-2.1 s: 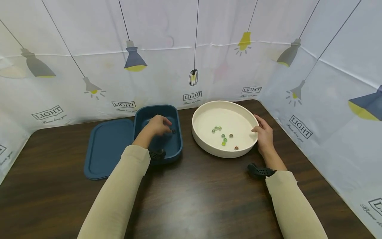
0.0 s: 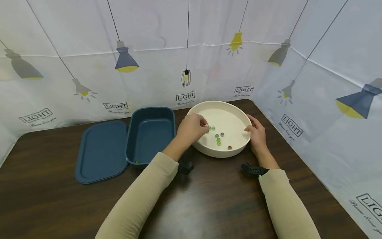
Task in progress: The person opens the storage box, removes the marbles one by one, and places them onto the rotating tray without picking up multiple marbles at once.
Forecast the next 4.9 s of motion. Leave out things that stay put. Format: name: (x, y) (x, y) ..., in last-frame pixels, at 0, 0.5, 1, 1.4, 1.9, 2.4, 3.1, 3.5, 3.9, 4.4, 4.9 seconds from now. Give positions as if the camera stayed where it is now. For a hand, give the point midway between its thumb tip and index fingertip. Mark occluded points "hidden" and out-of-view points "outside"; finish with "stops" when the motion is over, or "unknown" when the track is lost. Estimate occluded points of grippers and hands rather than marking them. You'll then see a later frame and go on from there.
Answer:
green glass marble: (137, 161) (137, 161) (137, 161) (137, 161) hidden hidden hidden hidden hidden hidden (168, 157)
left hand: (212, 127) (216, 131) (216, 134) (217, 134) (195, 128) (174, 156) (158, 159) (152, 153) (151, 151) (152, 158) (168, 160)

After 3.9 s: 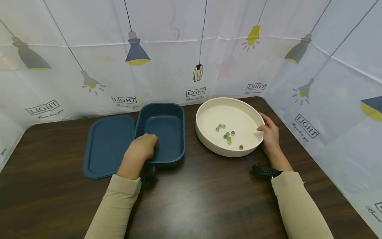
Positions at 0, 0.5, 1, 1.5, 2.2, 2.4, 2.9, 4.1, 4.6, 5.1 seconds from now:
green glass marble: hidden hidden (178, 155) (177, 133) (174, 117) (168, 118) (157, 118) hidden hidden hidden
left hand: (160, 148) (162, 156) (178, 158) (177, 143) (173, 135) (172, 134) (169, 133) (160, 128) (163, 131) (166, 130)

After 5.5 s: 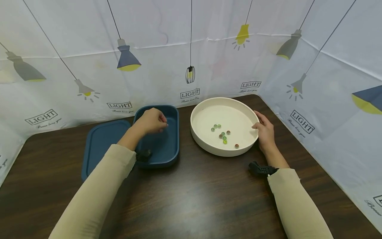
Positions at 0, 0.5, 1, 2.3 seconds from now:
left hand: (172, 126) (189, 120) (214, 121) (217, 125)

